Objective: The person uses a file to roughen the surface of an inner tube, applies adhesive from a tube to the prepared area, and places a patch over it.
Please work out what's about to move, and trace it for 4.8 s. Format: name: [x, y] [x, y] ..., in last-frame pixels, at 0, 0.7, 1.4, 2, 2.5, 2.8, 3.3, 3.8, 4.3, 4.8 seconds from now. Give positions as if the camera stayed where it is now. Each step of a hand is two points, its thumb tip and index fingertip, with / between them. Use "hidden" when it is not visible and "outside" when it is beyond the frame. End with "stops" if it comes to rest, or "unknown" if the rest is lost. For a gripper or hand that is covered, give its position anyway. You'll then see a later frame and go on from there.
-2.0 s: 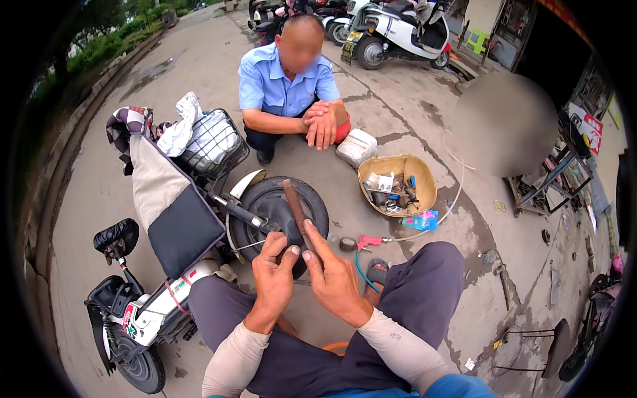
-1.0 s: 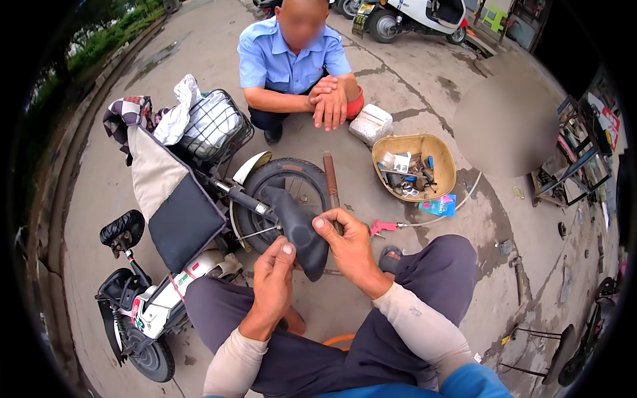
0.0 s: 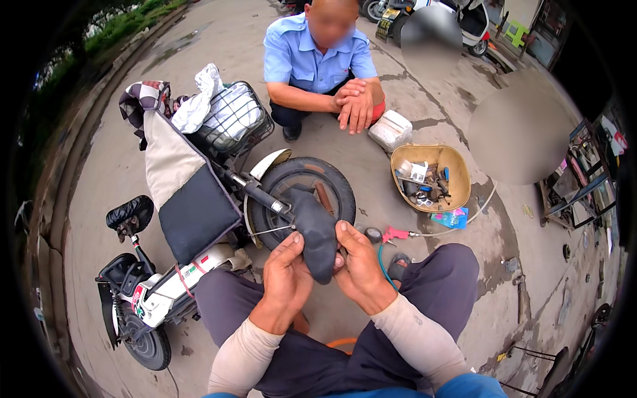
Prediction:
rusty metal file: [325, 202] hidden hidden hidden hidden hidden hidden hidden [345, 197] [344, 193]
black rubber inner tube: [316, 231] [341, 205] [322, 199] [337, 179] [333, 172] [332, 172] [331, 171] [321, 206] [320, 212] [316, 212]
left hand: [297, 234]/[317, 229] [336, 231]/[346, 225] [248, 261]/[254, 249] [275, 315]/[274, 311] [285, 318]/[285, 321] [284, 318]/[286, 320] [285, 314]/[289, 316] [268, 336]/[272, 336] [245, 352]/[245, 350] [244, 358]/[239, 359]
right hand: [341, 220]/[332, 233] [380, 205]/[377, 221] [370, 179]/[356, 184] [360, 169]/[356, 178] [357, 158]/[361, 172] [357, 158]/[361, 172] [356, 159]/[358, 172] [337, 188]/[342, 205] [336, 197]/[341, 210] [334, 197]/[339, 211]

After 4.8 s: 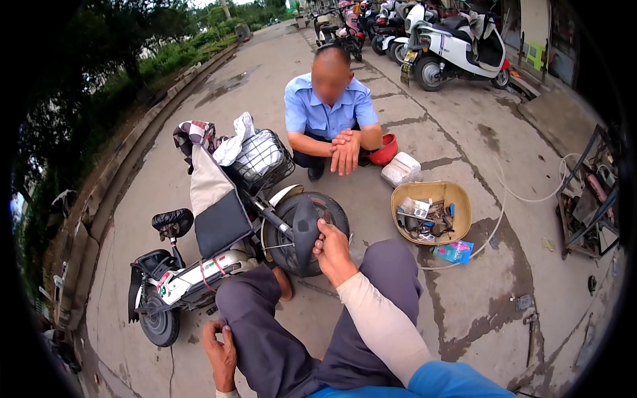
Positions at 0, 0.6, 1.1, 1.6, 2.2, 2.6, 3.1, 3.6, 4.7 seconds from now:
rusty metal file: [328, 217] [327, 216] [328, 214] [332, 215] [333, 211] [334, 202] [303, 220] [310, 202] [308, 219]
black rubber inner tube: [305, 230] [305, 228] [306, 228] [318, 233] [308, 231] [310, 232] [305, 233] stops
left hand: [226, 329]/[223, 329] [233, 369]/[233, 370] [262, 323]/[257, 314] [285, 250]/[287, 248] [314, 251]/[312, 243] [310, 244]/[313, 236] [307, 247]/[312, 235] [306, 241]/[302, 237] [308, 243]/[313, 229]
right hand: [320, 220]/[323, 231] [319, 219]/[323, 232] [320, 218]/[324, 230] [333, 218]/[334, 230] [324, 222]/[323, 231] [323, 223]/[326, 226] [310, 265]/[311, 234] [315, 250]/[319, 219] [315, 264]/[316, 233]

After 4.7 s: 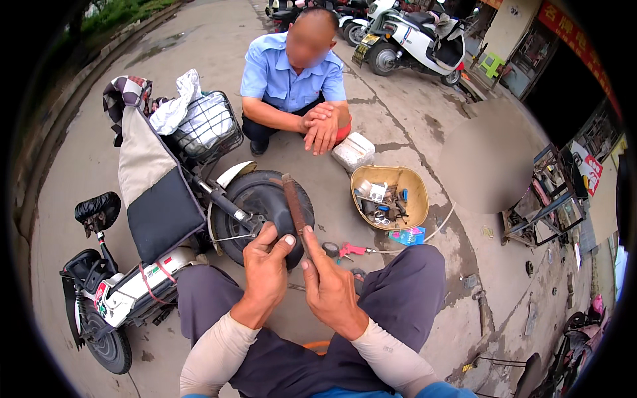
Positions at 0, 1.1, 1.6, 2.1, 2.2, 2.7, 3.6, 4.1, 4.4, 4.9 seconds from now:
rusty metal file: [296, 211] [303, 228] [299, 215] [297, 195] [309, 217] [297, 243] [290, 207] [290, 205] [293, 209] [287, 204]
left hand: [291, 240]/[296, 221] [290, 243]/[294, 225] [296, 240]/[287, 246] [288, 238]/[284, 245] [287, 237]/[283, 244] [285, 239]/[291, 229] [285, 238]/[289, 230] [283, 238]/[286, 236] [285, 240]/[287, 236] [281, 242]/[289, 230]
right hand: [308, 266]/[310, 229] [313, 279]/[315, 242] [309, 269]/[312, 233] [308, 254]/[314, 217] [314, 276]/[319, 241] [305, 288]/[307, 255] [304, 263]/[306, 227] [302, 266]/[303, 231] [304, 265]/[308, 229] [298, 263]/[300, 227]

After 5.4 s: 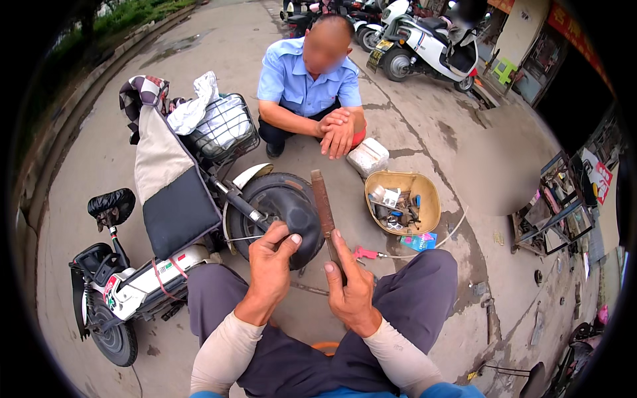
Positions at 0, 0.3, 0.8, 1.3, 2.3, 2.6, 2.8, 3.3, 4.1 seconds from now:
rusty metal file: [324, 209] [310, 209] [323, 207] [307, 237] [315, 233] [305, 240] [308, 242] [305, 211] [299, 212]
black rubber inner tube: [302, 219] [300, 219] [298, 220] [289, 224] [288, 213] [287, 221] [293, 223] stops
left hand: [302, 237]/[302, 238] [305, 237]/[304, 242] [298, 238]/[301, 236] [304, 238]/[301, 244] [302, 242]/[302, 241] [298, 250]/[303, 237] [303, 251]/[308, 242] [306, 247]/[307, 249] [298, 247]/[307, 236]
right hand: [327, 267]/[335, 234] [317, 267]/[323, 234] [323, 266]/[331, 230] [322, 283]/[324, 251] [321, 281]/[324, 252] [312, 287]/[316, 257] [317, 290]/[322, 259] [317, 267]/[321, 232] [313, 269]/[314, 235]

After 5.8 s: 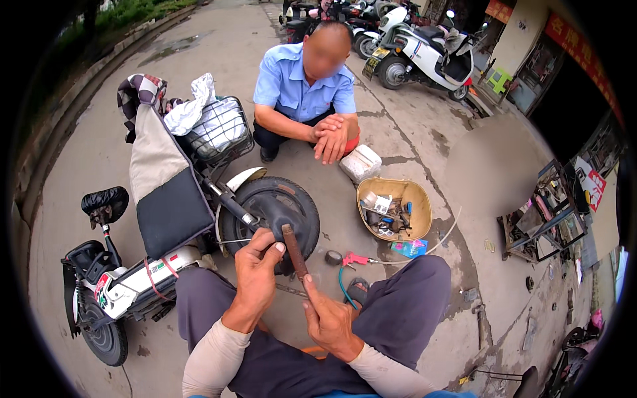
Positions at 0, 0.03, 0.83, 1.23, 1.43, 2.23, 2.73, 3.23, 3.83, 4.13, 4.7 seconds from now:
rusty metal file: [297, 256] [297, 254] [295, 245] [298, 237] [299, 188] [314, 204] [295, 209] [301, 207] [306, 252] [313, 192] [301, 238]
black rubber inner tube: [280, 229] [279, 228] [280, 231] [284, 233] [292, 236] [293, 240] [290, 240] [293, 240] [288, 232] [292, 234] [291, 242]
left hand: [280, 248]/[289, 239] [282, 247]/[291, 239] [286, 250]/[290, 245] [288, 254]/[289, 248] [289, 258]/[292, 251] [275, 240]/[288, 240] [274, 239]/[290, 234] [276, 244]/[289, 246] [298, 257]/[300, 246] [295, 257]/[298, 246] [305, 261]/[306, 249]
right hand: [304, 295]/[305, 268] [305, 293]/[306, 264] [304, 286]/[306, 254] [311, 283]/[311, 248] [313, 241]/[313, 207] [307, 228]/[301, 239] [311, 225]/[298, 233] [316, 229]/[305, 240] [322, 297]/[326, 265] [318, 263]/[322, 227] [318, 285]/[318, 253]

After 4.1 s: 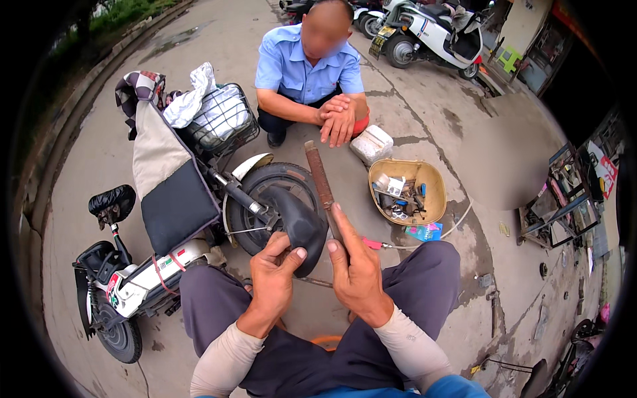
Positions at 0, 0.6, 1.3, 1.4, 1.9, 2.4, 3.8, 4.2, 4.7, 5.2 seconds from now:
rusty metal file: [321, 182] [310, 231] [329, 191] [325, 193] [303, 195] [298, 194] [319, 198] [311, 195] [310, 193] [324, 201]
left hand: [305, 251]/[307, 238] [316, 254]/[316, 241] [288, 239]/[304, 237] [287, 236]/[304, 234] [282, 237]/[298, 231] [280, 235]/[296, 229] [281, 230]/[300, 228] [283, 230]/[301, 226] [281, 228]/[297, 224] [304, 255]/[304, 242]
right hand: [328, 258]/[332, 220] [328, 280]/[328, 247] [317, 221]/[313, 235] [319, 222]/[313, 234] [320, 220]/[302, 225] [321, 216]/[299, 219] [325, 218]/[309, 225] [319, 224]/[306, 238] [326, 217]/[305, 220] [333, 226]/[319, 227]

